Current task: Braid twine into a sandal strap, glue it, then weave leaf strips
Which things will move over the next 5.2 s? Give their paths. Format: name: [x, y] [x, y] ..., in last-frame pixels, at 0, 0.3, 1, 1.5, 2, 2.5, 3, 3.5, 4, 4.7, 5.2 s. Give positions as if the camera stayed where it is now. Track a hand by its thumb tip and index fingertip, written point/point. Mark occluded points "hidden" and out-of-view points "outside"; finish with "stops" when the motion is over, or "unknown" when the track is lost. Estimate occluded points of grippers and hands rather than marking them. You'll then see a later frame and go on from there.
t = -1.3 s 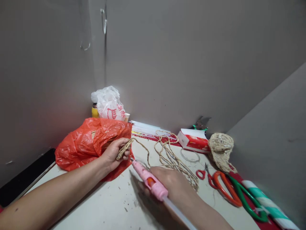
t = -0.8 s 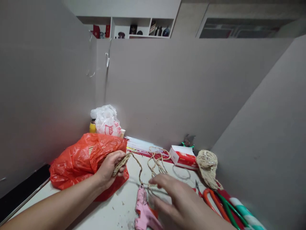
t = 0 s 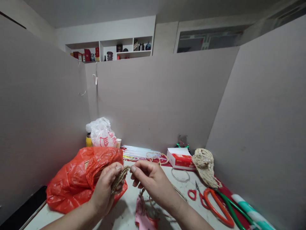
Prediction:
braided twine strap with loose tail: [120, 178] [121, 179] [134, 166] [139, 164] [141, 168] [150, 161] [153, 160] [151, 165] [151, 164] [146, 173] [147, 173]
left hand: [121, 167]/[119, 177] [123, 168]/[121, 177] [134, 155]/[131, 163] [139, 152]/[141, 160] [140, 154]/[142, 161] [152, 162]/[152, 166] [152, 161]/[155, 169] [158, 168]/[155, 172] [159, 168]/[154, 170] [150, 160]/[147, 160] [150, 162]/[147, 161]
right hand: [131, 166]/[133, 178] [132, 168]/[133, 182] [140, 159]/[140, 160] [145, 156]/[145, 160] [149, 162]/[145, 152] [156, 162]/[154, 155] [157, 161]/[157, 155] [157, 165]/[155, 158] [158, 165]/[153, 152] [152, 166]/[153, 159] [154, 164]/[156, 158]

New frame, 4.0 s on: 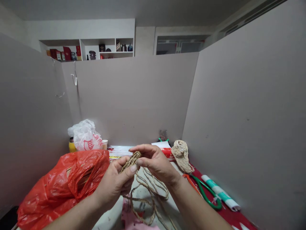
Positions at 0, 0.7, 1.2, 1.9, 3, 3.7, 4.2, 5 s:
pink hot glue gun: [130, 218] [130, 218] [130, 218] [130, 218] [130, 218] [127, 220] [136, 201] [150, 172]
braided twine strap with loose tail: [131, 162] [126, 172] [127, 171] [127, 169] [111, 146] [115, 155] [117, 160] [124, 160]
left hand: [137, 165]/[134, 168] [129, 158]/[127, 159] [130, 161]/[127, 160] [127, 159]/[125, 157] [109, 143]/[106, 142] [113, 148]/[110, 147] [117, 151]/[114, 150] [124, 154]/[121, 152]
right hand: [136, 162]/[132, 151] [131, 164]/[133, 157] [132, 162]/[134, 156] [130, 160]/[131, 154] [140, 158]/[135, 150] [149, 229]/[136, 220] unknown

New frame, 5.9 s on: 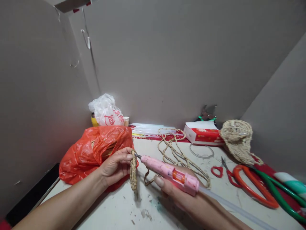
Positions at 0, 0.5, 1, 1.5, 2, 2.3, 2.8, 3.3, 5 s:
pink hot glue gun: [175, 167] [171, 174] [170, 174] [170, 174] [171, 175] [170, 175] [169, 174] [169, 176] [166, 175]
braided twine strap with loose tail: [133, 171] [135, 172] [135, 172] [136, 173] [135, 171] [135, 171] [134, 170] [134, 173] [129, 161]

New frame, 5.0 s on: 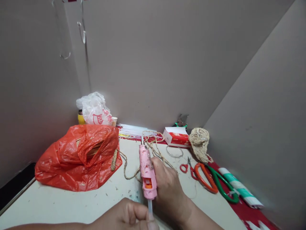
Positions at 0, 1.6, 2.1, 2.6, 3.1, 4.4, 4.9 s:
pink hot glue gun: [147, 171] [157, 166] [159, 165] [158, 165] [157, 163] [163, 155] [157, 158]
right hand: [148, 174]/[149, 177] [155, 168]/[157, 169] [158, 166]/[160, 168] [157, 168]/[160, 168] [156, 165]/[159, 165] [150, 156]/[151, 165] [145, 161]/[145, 171]

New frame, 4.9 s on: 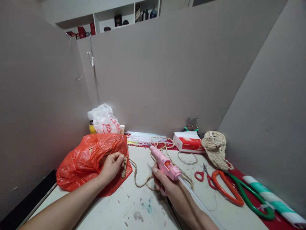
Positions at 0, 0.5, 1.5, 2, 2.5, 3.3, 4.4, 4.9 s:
pink hot glue gun: [165, 164] [164, 164] [162, 165] [177, 155] [188, 164] [222, 169] [227, 174] [257, 180]
braided twine strap with loose tail: [124, 167] [124, 168] [124, 168] [124, 161] [127, 162] [162, 162] [133, 125] [171, 85]
left hand: [126, 155]/[123, 162] [128, 160]/[124, 163] [128, 158]/[125, 163] [123, 165]/[126, 155] [131, 167]/[131, 152] [169, 156]/[159, 152] [137, 117]/[133, 114] [170, 86]/[170, 80]
right hand: [153, 167]/[155, 177] [152, 168]/[155, 178] [151, 168]/[156, 181] [161, 156]/[165, 163] [172, 167]/[178, 181] [204, 171]/[204, 176] [212, 174]/[216, 179] [230, 171]/[224, 173]

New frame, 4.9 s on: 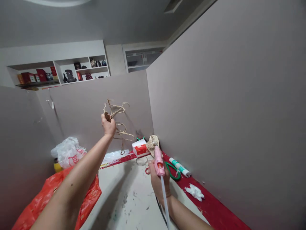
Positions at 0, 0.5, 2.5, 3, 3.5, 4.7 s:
pink hot glue gun: [159, 162] [130, 188] hidden [162, 173] [167, 199] [200, 200]
braided twine strap with loose tail: [112, 119] [121, 113] [153, 141] stops
left hand: [112, 119]/[109, 117] [121, 112]/[119, 108] [136, 121]/[136, 127] [124, 204]/[124, 209] [153, 227]/outside outside
right hand: [149, 162]/[149, 164] [132, 195]/[134, 190] unknown

